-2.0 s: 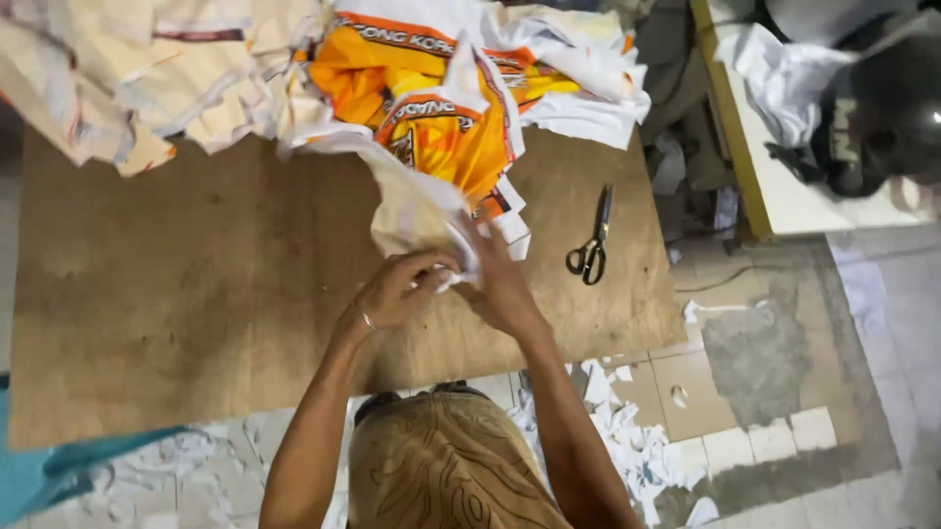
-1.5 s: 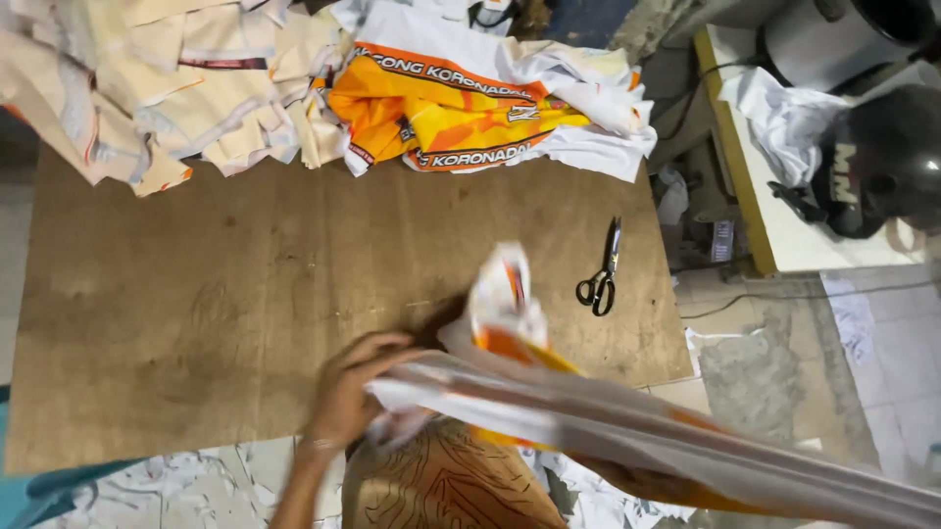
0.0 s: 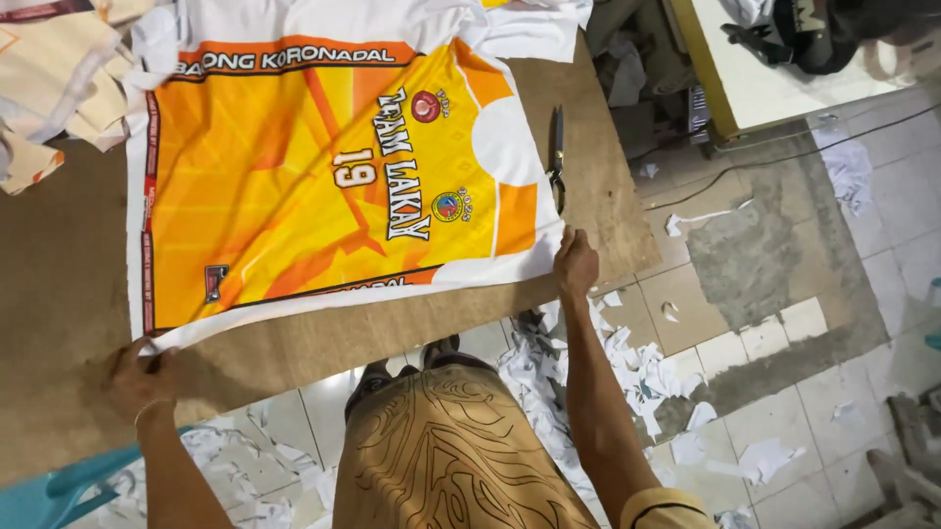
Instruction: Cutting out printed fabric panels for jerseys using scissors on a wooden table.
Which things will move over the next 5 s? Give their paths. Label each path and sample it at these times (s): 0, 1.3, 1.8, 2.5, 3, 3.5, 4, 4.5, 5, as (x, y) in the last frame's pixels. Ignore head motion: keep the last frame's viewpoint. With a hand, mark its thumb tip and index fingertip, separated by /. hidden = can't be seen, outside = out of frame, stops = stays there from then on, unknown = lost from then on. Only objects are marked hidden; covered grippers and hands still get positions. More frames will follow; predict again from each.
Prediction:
orange and white printed jersey panel: (338, 184) (360, 271) (363, 252) (313, 251) (302, 277) (318, 281) (319, 278) (314, 269) (313, 262)
left hand: (167, 345)/(151, 333) (164, 341)/(160, 332) (214, 238)/(206, 211) (161, 242)/(114, 227) (205, 330)/(151, 319) (229, 267)/(222, 241) (215, 264)/(212, 258) (209, 237)/(208, 234) (197, 249)/(194, 238)
right hand: (571, 226)/(568, 244) (589, 227)/(590, 216) (520, 170)/(531, 152) (500, 174)/(505, 156) (516, 299)/(515, 284) (424, 211)/(419, 198) (428, 208)/(424, 198) (427, 189)/(423, 181) (394, 211)/(400, 180)

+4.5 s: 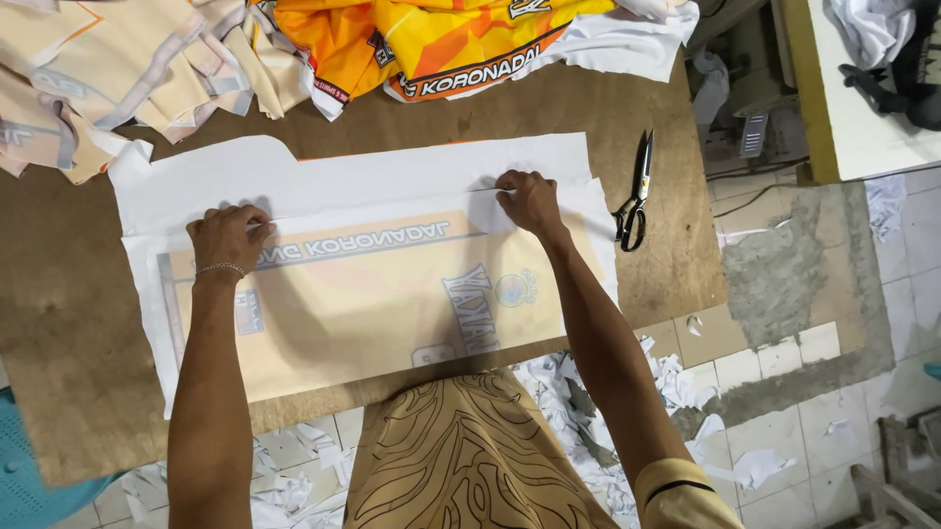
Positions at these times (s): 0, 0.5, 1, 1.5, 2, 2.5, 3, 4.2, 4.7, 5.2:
black-handled scissors: (637, 197) (637, 197) (637, 197) (637, 197) (649, 184) (673, 235) (681, 238) (672, 236) (666, 237) (662, 235)
orange and white printed jersey panel: (370, 267) (374, 264) (380, 258) (386, 250) (353, 268) (366, 258) (382, 267) stops
left hand: (267, 228)/(265, 225) (257, 244)/(253, 230) (141, 247)/(139, 244) (160, 263)/(148, 264) (306, 247)/(271, 236) (559, 177)/(561, 177) (548, 194)/(555, 173) (571, 313)/(572, 311) (512, 258)/(490, 229) (460, 251)/(423, 221)
right hand: (500, 197)/(497, 187) (471, 223)/(480, 189) (457, 247)/(480, 199) (462, 249)/(487, 201) (625, 219)/(635, 216) (633, 263)/(654, 251) (633, 268)/(653, 253) stops

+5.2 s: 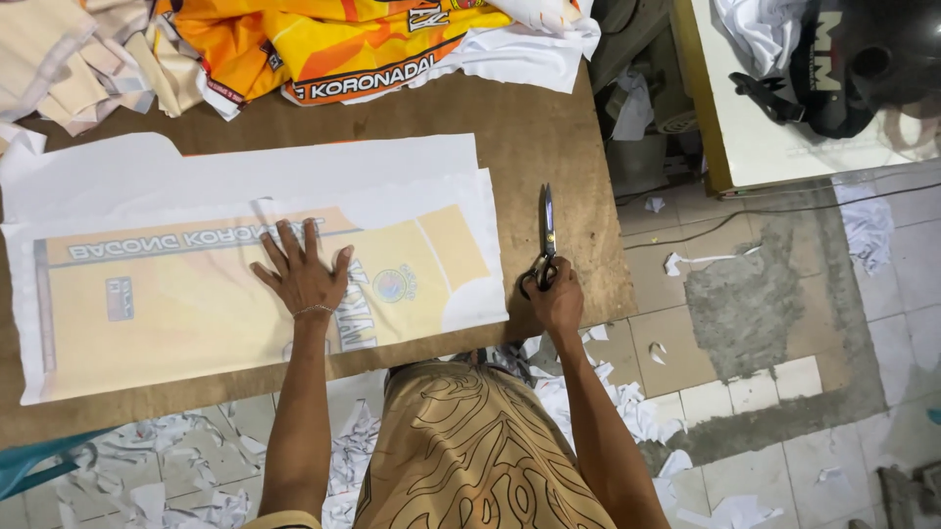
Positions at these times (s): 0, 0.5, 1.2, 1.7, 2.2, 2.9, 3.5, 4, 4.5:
black-handled scissors: (545, 242) (537, 233) (515, 237) (449, 249) (437, 248) (510, 424) (448, 382) (439, 370) (430, 344)
orange and white printed jersey panel: (253, 267) (253, 267) (253, 267) (253, 267) (253, 267) (253, 267) (253, 267) (255, 248) (271, 233)
left hand: (346, 253)/(308, 222) (376, 257)/(342, 217) (465, 292)/(468, 266) (286, 273)/(258, 249) (112, 289)/(86, 276) (215, 267)/(167, 250) (409, 323)/(417, 270) stops
right hand: (530, 283)/(553, 263) (533, 269)/(546, 244) (505, 278)/(520, 248) (452, 282)/(464, 250) (449, 278)/(465, 251) (515, 417)/(529, 428) (423, 400)/(452, 394) (420, 392)/(443, 391) (400, 356)/(429, 367)

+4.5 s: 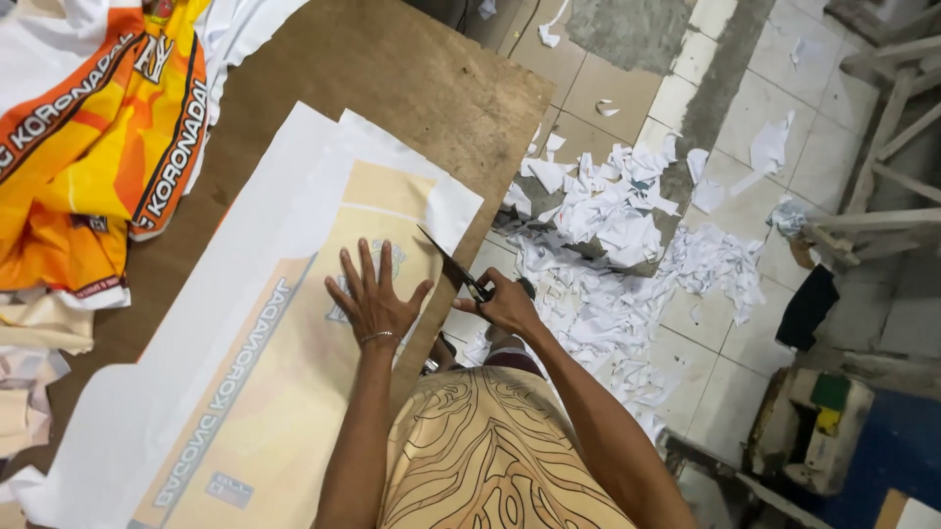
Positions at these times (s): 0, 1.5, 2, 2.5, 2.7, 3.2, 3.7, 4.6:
black-handled scissors: (457, 269) (411, 252) (416, 237) (443, 217) (476, 223) (470, 177) (470, 173) (423, 167)
orange and white printed jersey panel: (272, 338) (272, 325) (265, 330) (264, 333) (255, 341) (292, 346) (294, 336) (274, 343)
left hand: (430, 282)/(386, 243) (358, 281)/(349, 256) (356, 282)/(344, 258) (377, 270)/(356, 250) (436, 258)/(414, 234) (441, 223)/(421, 214) (421, 226)/(408, 221) (422, 226)/(409, 220)
right hand: (451, 304)/(478, 290) (380, 256)/(403, 280) (383, 237)/(405, 265) (424, 249)/(443, 262) (476, 248)/(497, 244) (495, 208)/(501, 181) (502, 191)/(494, 184) (458, 193)/(456, 167)

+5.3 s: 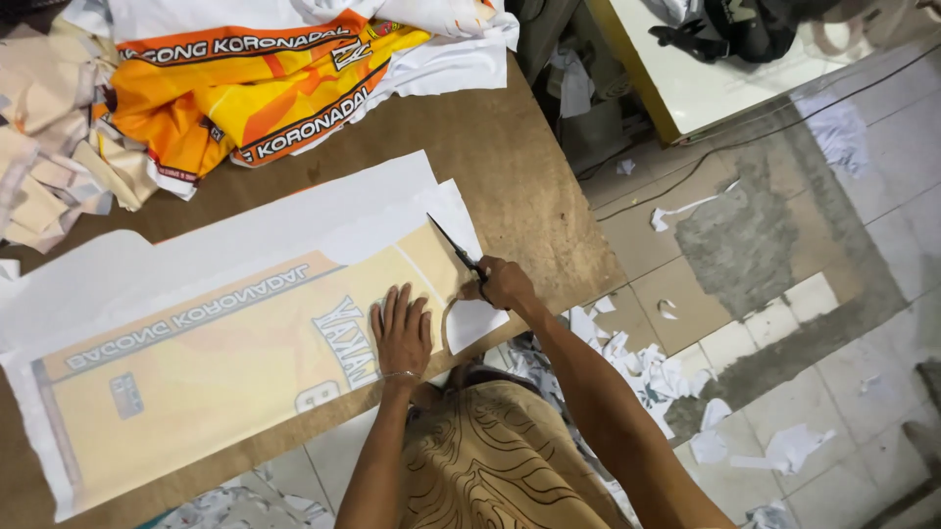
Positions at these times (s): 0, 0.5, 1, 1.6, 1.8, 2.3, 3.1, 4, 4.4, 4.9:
black-handled scissors: (460, 253) (540, 223) (534, 196) (511, 190) (520, 214) (462, 194) (447, 202) (425, 220) (400, 237) (386, 256)
orange and white printed jersey panel: (235, 326) (243, 332) (240, 313) (240, 313) (240, 313) (233, 336) (244, 338) (224, 342) (210, 348) (205, 331)
white curved fabric offcut: (472, 323) (495, 291) (411, 137) (404, 133) stops
left hand: (430, 311)/(425, 298) (514, 311)/(489, 282) (411, 155)/(399, 147) (451, 262)/(428, 248) (441, 260)/(419, 240) (454, 257)/(430, 252) (457, 263)/(429, 252) (453, 267)/(439, 254) (363, 329)/(356, 319) (356, 333)/(354, 320)
right hand: (469, 292)/(475, 275) (545, 239)/(554, 237) (546, 214)/(541, 204) (522, 207)/(520, 202) (529, 225)/(533, 221) (488, 203)/(478, 184) (476, 211)/(464, 191) (458, 230)/(443, 208) (438, 253)/(426, 221) (413, 285)/(415, 245)

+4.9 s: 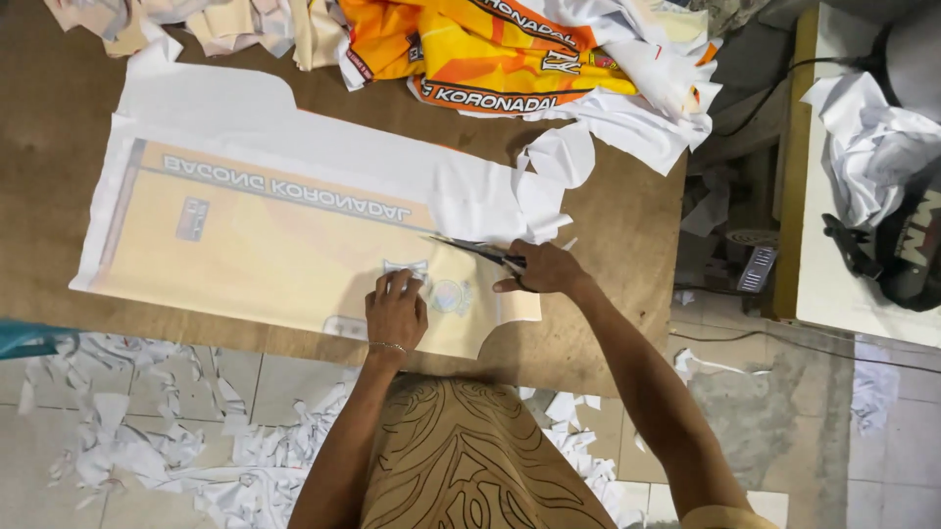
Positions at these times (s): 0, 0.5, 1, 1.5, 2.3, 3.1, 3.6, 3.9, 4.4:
black-handled scissors: (485, 253) (469, 269) (441, 260) (440, 258) (452, 206) (413, 202) (371, 191) (362, 189) (314, 181)
orange and white printed jersey panel: (309, 217) (313, 220) (311, 217) (307, 216) (295, 214) (266, 212) (233, 205) (230, 201) (213, 201)
left hand: (415, 299)/(420, 286) (411, 308)/(418, 289) (406, 313)/(416, 290) (402, 317)/(413, 296) (441, 311)/(431, 282) (441, 306)/(431, 280) (437, 302)/(430, 273) (432, 304)/(428, 273) (395, 300)/(398, 273)
right hand: (495, 293)/(512, 259) (477, 300)/(487, 289) (445, 296)/(453, 288) (441, 285)/(440, 279) (459, 233)/(472, 212) (425, 236)/(441, 208) (376, 227)/(397, 192) (369, 228)/(389, 190) (319, 222)/(346, 183)

